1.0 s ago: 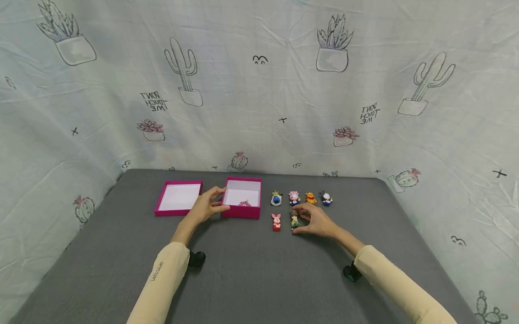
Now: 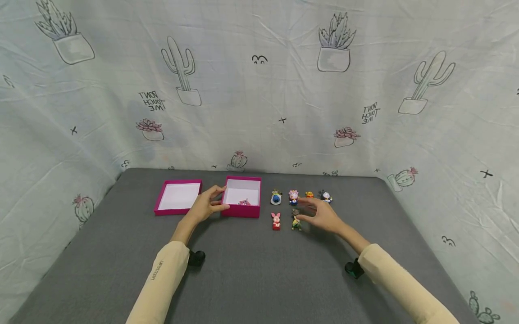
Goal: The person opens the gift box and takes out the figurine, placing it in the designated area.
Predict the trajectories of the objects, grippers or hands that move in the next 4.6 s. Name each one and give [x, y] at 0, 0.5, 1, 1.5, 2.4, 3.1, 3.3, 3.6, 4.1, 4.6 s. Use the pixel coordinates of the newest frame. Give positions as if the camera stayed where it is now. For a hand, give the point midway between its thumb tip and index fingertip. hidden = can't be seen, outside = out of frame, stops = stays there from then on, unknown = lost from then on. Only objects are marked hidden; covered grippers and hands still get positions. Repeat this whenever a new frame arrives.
right hand: [296, 210] [282, 187] [258, 176] [240, 187] [238, 198] [237, 193] [238, 194] [239, 198] stops

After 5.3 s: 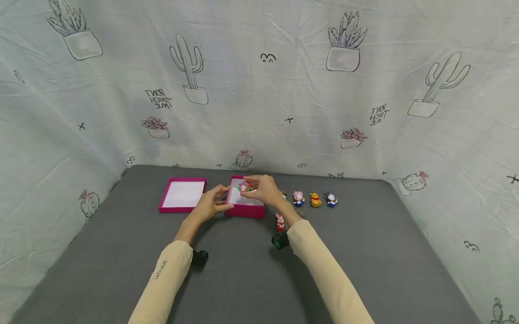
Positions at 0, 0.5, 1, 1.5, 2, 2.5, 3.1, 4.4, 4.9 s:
pink figurine with green leaves: [244, 187] [243, 185] [246, 188] [256, 194] [261, 206] [281, 211] [304, 221] [325, 217] [323, 220]
right hand: [239, 187] [239, 185] [242, 188] [251, 194] [258, 205] [278, 212] [302, 220] [324, 218] [322, 221]

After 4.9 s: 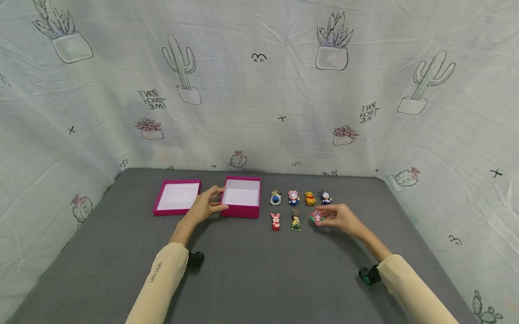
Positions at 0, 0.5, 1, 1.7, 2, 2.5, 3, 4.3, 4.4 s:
right hand: [315, 218] [312, 221] [310, 222] [312, 222] [312, 222] [319, 208] [319, 193] [262, 184] [259, 185]

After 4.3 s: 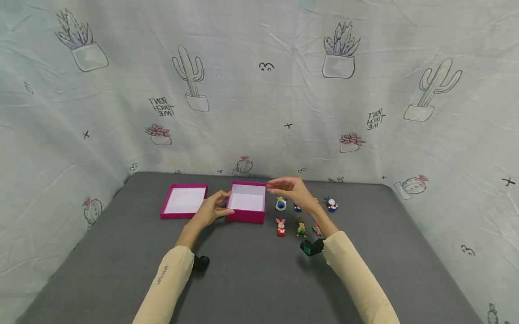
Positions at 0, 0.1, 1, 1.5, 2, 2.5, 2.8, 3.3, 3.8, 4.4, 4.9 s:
right hand: [268, 189] [265, 189] [240, 206] [238, 208] [242, 212] [247, 213] [244, 213] [241, 203] [243, 201] [245, 206] [245, 208]

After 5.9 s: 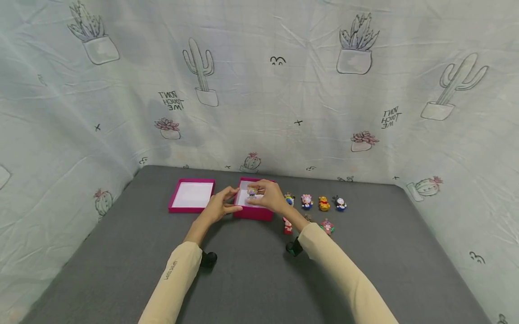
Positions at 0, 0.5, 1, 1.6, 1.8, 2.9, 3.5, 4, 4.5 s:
pale lavender and cream figurine: [252, 192] [254, 190] [264, 184] [285, 184] [295, 185] [341, 196] [351, 215] [348, 223] [347, 225]
right hand: [245, 195] [247, 194] [258, 187] [280, 185] [290, 187] [337, 199] [347, 216] [345, 226] [343, 228]

